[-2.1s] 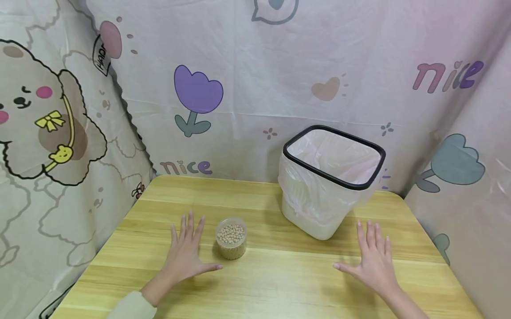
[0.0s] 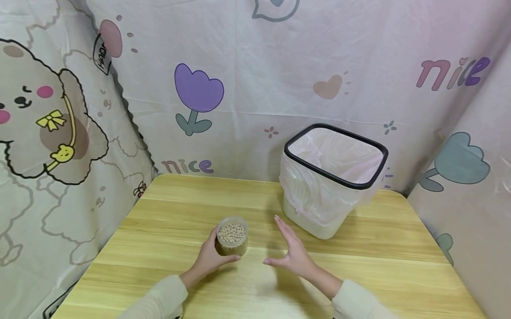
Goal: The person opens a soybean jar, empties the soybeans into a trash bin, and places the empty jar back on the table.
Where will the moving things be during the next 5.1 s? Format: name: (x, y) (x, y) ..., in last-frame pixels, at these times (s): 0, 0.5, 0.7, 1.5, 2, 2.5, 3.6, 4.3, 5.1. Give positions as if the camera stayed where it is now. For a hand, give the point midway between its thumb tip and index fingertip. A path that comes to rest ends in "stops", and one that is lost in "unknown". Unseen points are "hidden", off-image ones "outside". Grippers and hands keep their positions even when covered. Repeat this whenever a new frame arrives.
clear plastic jar: (232, 240) (232, 239) (232, 240) (240, 242) (246, 242) (250, 241) (256, 244) stops
clear round lid: (232, 230) (232, 231) (232, 232) (241, 235) (247, 234) (251, 234) (257, 238) stops
soybeans: (232, 235) (232, 234) (232, 235) (240, 239) (247, 238) (252, 238) (256, 241) stops
left hand: (224, 243) (225, 241) (225, 241) (233, 244) (241, 244) (248, 245) (252, 248) stops
right hand: (264, 241) (252, 235) (248, 235) (240, 236) (240, 236) (242, 235) (258, 242) stops

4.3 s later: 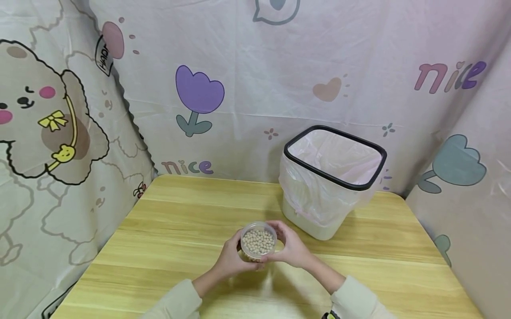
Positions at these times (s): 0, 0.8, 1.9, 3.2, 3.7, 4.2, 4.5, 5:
clear plastic jar: (257, 245) (258, 245) (260, 244) (262, 246) (262, 247) (258, 248) (253, 245) (245, 240)
clear round lid: (259, 239) (260, 239) (264, 238) (266, 240) (268, 240) (271, 238) (278, 235) (289, 242)
soybeans: (258, 243) (259, 242) (261, 241) (263, 243) (263, 244) (260, 246) (253, 242) (245, 237)
left hand: (254, 249) (254, 248) (257, 248) (260, 250) (260, 251) (258, 252) (250, 248) (241, 243)
right hand: (257, 243) (260, 240) (257, 241) (258, 241) (261, 242) (263, 239) (270, 237) (282, 245)

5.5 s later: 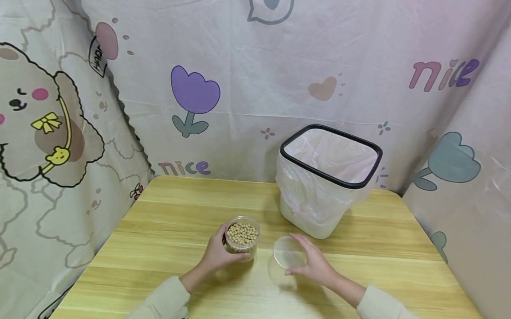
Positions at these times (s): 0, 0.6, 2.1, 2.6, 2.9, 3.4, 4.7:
clear plastic jar: (241, 237) (239, 236) (238, 218) (238, 203) (238, 194) (242, 178) (265, 147)
soybeans: (241, 234) (239, 232) (238, 216) (238, 201) (238, 191) (242, 176) (266, 147)
left hand: (236, 240) (234, 238) (233, 221) (232, 207) (231, 197) (235, 180) (260, 147)
right hand: (283, 256) (288, 260) (290, 248) (293, 228) (304, 207) (341, 170) unknown

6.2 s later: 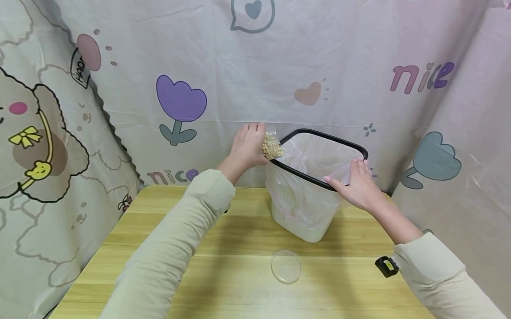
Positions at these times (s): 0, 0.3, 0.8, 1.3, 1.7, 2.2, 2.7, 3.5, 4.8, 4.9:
clear plastic jar: (266, 145) (267, 146) (271, 145) (273, 145) (274, 143) (275, 143) (278, 140) (282, 137) (290, 125) (290, 123)
soybeans: (271, 149) (274, 150) (278, 152) (280, 154) (280, 155) (281, 155) (284, 159) hidden hidden hidden
left hand: (260, 145) (261, 143) (264, 143) (266, 141) (268, 138) (269, 131) (281, 128) (293, 135) (296, 123) (294, 118)

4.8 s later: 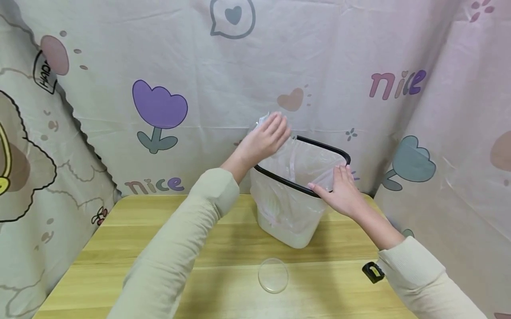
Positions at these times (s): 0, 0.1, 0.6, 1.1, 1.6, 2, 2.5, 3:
clear plastic jar: (274, 131) (274, 129) (257, 144) (231, 149) (215, 173) (215, 203) (217, 228) (222, 249)
left hand: (279, 129) (278, 124) (252, 138) (226, 147) (209, 171) (209, 205) (210, 233) (215, 254)

